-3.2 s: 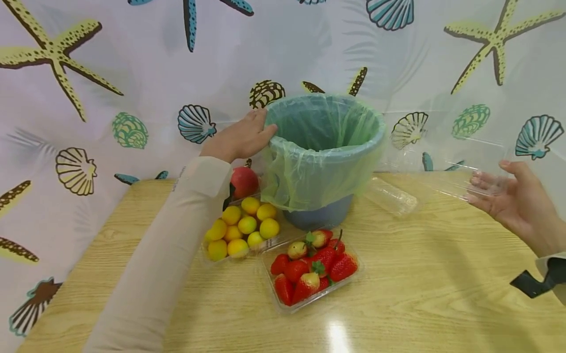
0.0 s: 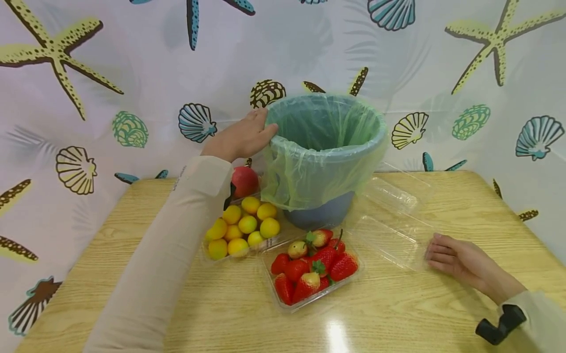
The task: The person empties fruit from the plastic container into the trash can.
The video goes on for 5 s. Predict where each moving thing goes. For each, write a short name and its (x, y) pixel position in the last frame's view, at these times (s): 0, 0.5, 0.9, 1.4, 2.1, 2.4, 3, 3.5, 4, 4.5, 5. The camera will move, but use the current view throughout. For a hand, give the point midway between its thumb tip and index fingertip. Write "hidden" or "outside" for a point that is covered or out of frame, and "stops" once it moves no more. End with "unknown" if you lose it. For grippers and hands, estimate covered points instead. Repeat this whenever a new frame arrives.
right hand: (402, 231) (413, 218) (417, 207) (407, 186) (382, 147) (376, 133) (351, 108) (333, 109) (330, 111) unknown

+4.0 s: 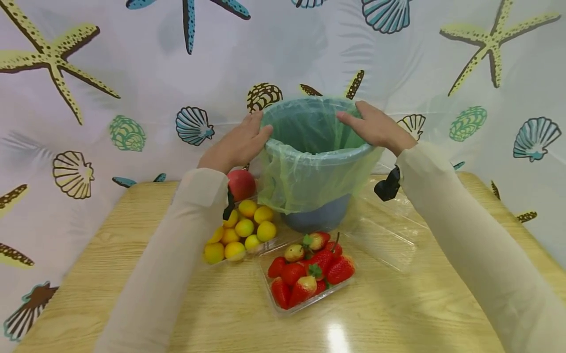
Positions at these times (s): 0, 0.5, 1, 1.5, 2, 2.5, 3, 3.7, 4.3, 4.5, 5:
left hand: (255, 125) (252, 127) (242, 140) (220, 165) (210, 198) (216, 227) (234, 255) (246, 266) stops

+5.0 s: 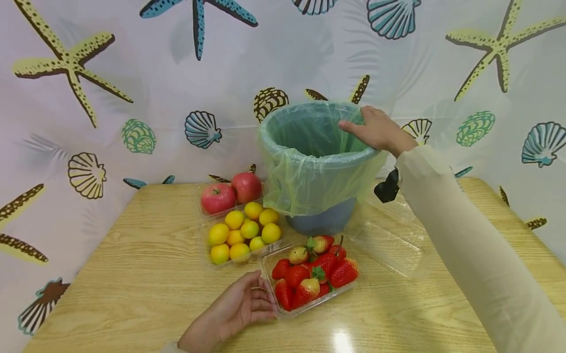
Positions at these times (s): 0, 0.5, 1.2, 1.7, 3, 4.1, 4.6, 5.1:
clear plastic strawberry container: (312, 277) (311, 275) (310, 273) (307, 273) (308, 271) (271, 256) (246, 248) (228, 235)
bunch of red strawberries: (312, 272) (311, 270) (310, 268) (307, 268) (308, 266) (273, 249) (249, 241) (232, 227)
left hand: (253, 268) (253, 268) (254, 261) (250, 261) (254, 269) (219, 252) (196, 251) (185, 240)

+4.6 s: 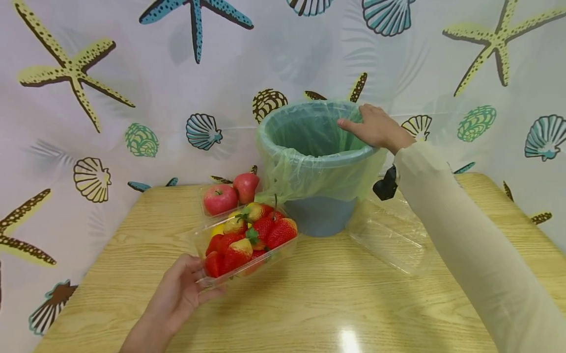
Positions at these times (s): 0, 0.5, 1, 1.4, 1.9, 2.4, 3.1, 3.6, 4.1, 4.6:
clear plastic strawberry container: (246, 247) (228, 235) (213, 218) (210, 203) (203, 184) (197, 162) (211, 130) (243, 120) (259, 116) (270, 113)
bunch of red strawberries: (249, 240) (232, 227) (218, 210) (214, 196) (208, 177) (202, 154) (216, 123) (248, 114) (261, 110) (273, 108)
left hand: (197, 250) (186, 241) (178, 227) (181, 214) (177, 196) (170, 176) (178, 143) (202, 127) (215, 115) (228, 108)

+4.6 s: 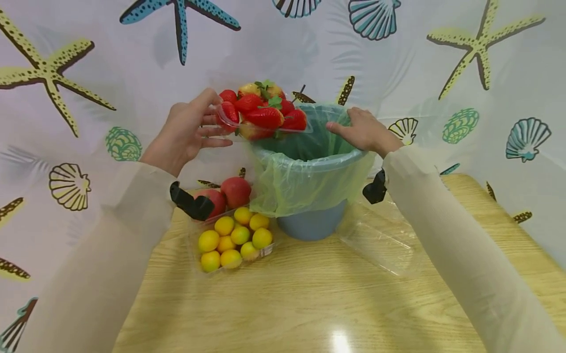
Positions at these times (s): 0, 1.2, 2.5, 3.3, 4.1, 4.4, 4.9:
clear plastic strawberry container: (258, 116) (269, 107) (253, 102) (201, 129) (194, 187) (204, 216) (237, 249)
bunch of red strawberries: (261, 111) (278, 116) hidden hidden hidden hidden hidden
left hand: (215, 110) (231, 103) (213, 102) (159, 134) (148, 194) (158, 216) (188, 250)

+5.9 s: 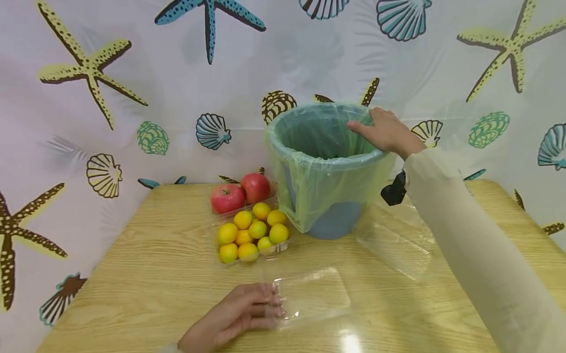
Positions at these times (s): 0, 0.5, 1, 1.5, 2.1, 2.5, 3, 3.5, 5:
left hand: (262, 280) (267, 280) (250, 272) (221, 261) (202, 235) (203, 237) (207, 241) (211, 239) (220, 239)

